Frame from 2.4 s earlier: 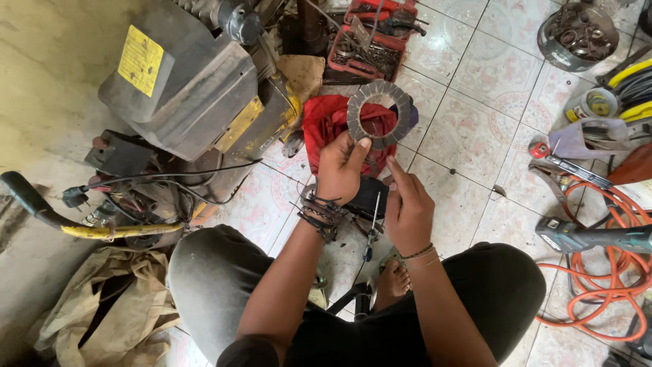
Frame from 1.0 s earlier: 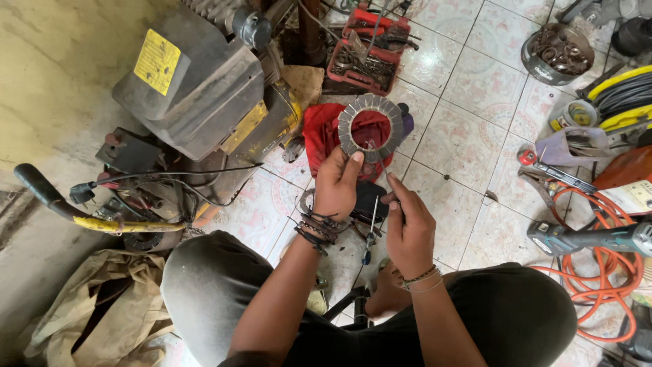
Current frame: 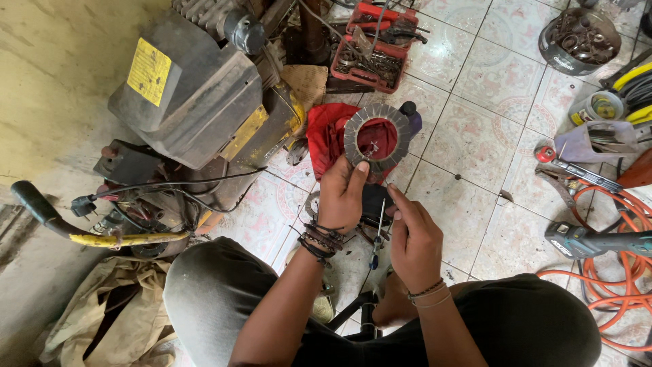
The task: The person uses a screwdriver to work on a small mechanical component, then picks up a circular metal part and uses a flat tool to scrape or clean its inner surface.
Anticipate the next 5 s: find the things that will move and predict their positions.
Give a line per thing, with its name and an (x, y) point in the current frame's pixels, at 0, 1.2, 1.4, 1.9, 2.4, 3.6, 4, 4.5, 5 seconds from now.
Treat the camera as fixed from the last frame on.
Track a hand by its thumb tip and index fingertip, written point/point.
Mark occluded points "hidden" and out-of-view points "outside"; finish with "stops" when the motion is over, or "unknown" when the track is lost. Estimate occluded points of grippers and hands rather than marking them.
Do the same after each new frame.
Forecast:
grey grooved ring disc: (377, 138) (379, 140) (387, 143) (362, 138) (362, 136) (370, 137) (365, 134) (371, 136) (355, 127)
thin flat metal file: (388, 188) (402, 181) (393, 180) (380, 174) (378, 173) (378, 174) (378, 177) (377, 173) (383, 171)
left hand: (356, 164)/(367, 160) (359, 167)/(369, 165) (365, 168)/(374, 164) (352, 166)/(364, 166) (350, 167)/(356, 160) (358, 161)/(347, 181) (354, 158)/(343, 179) (357, 160)/(347, 180) (344, 153)/(343, 170)
right hand: (401, 210)/(391, 185) (410, 214)/(409, 188) (406, 208)/(400, 184) (395, 210)/(386, 178) (391, 212)/(385, 178) (397, 216)/(387, 184) (395, 215)/(386, 184) (393, 211)/(385, 181) (400, 211)/(393, 182)

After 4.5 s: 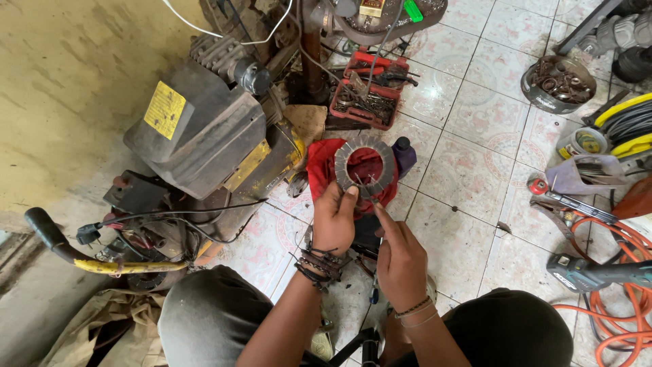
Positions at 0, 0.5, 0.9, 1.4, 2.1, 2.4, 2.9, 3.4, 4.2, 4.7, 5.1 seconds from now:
grey grooved ring disc: (365, 165) (350, 157) (352, 157) (346, 158) (355, 163) (357, 163) (362, 167) (348, 162) (347, 162) (342, 163) (327, 158)
thin flat metal file: (372, 199) (377, 197) (364, 192) (357, 193) (359, 192) (359, 191) (360, 192) stops
left hand: (353, 188)/(343, 206) (340, 181)/(339, 197) (340, 179)/(350, 189) (331, 185)/(340, 186) (341, 188)/(347, 192) (344, 189)/(351, 190) (349, 192)/(354, 197) (333, 190)/(341, 191) (336, 189)/(343, 193) (332, 190)/(339, 196) (323, 184)/(332, 191)
right hand: (388, 236)/(379, 206) (394, 235)/(386, 207) (385, 228)/(373, 200) (378, 226)/(365, 199) (381, 226)/(367, 199) (383, 226)/(367, 199) (383, 226)/(368, 198) (379, 229)/(363, 202) (375, 227)/(359, 199) (377, 228)/(358, 201) (388, 227)/(366, 203)

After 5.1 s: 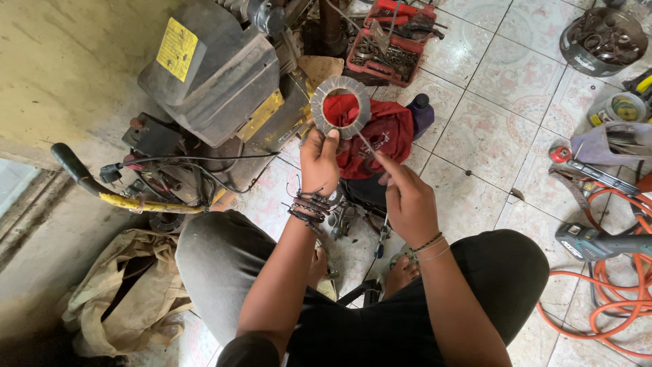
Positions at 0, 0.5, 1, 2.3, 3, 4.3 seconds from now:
grey grooved ring disc: (340, 107) (371, 116) (355, 110) (368, 118) (359, 115) (333, 101)
thin flat metal file: (369, 146) (386, 140) (371, 145) (368, 143) (364, 145) (359, 150)
left hand: (335, 134)/(344, 142) (352, 142)/(360, 140) (347, 136)/(359, 147) (355, 144)/(362, 152) (345, 143)/(352, 151) (326, 132)/(338, 143)
right hand: (397, 179)/(378, 153) (405, 174)/(395, 149) (393, 176)/(378, 151) (389, 176)/(375, 148) (387, 177)/(370, 150) (387, 181)/(369, 158)

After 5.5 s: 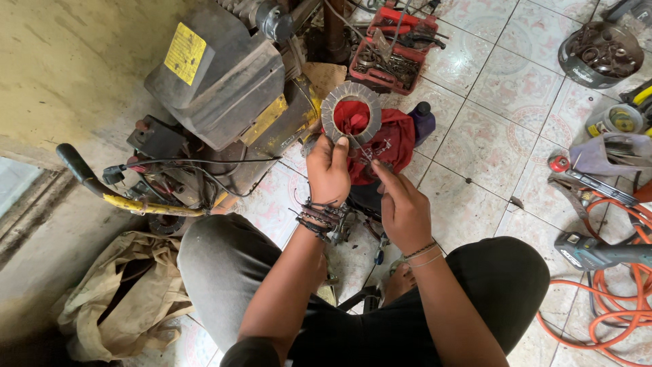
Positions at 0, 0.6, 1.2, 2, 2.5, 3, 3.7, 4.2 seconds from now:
grey grooved ring disc: (351, 114) (344, 112) (344, 114) (357, 113) (374, 119) (359, 116) (345, 110) (342, 111)
thin flat metal file: (366, 155) (363, 156) (364, 156) (380, 149) (390, 145) (377, 149) (369, 153) (367, 155)
left hand: (338, 142)/(347, 152) (334, 139)/(345, 149) (335, 141)/(343, 152) (354, 141)/(359, 156) (366, 146)/(373, 148) (355, 140)/(364, 155) (337, 137)/(347, 147) (335, 136)/(346, 147)
right hand: (392, 187)/(374, 161) (390, 188)/(372, 163) (390, 187)/(372, 163) (398, 182)/(388, 157) (405, 179)/(398, 154) (397, 180)/(387, 157) (395, 184)/(378, 161) (392, 185)/(376, 161)

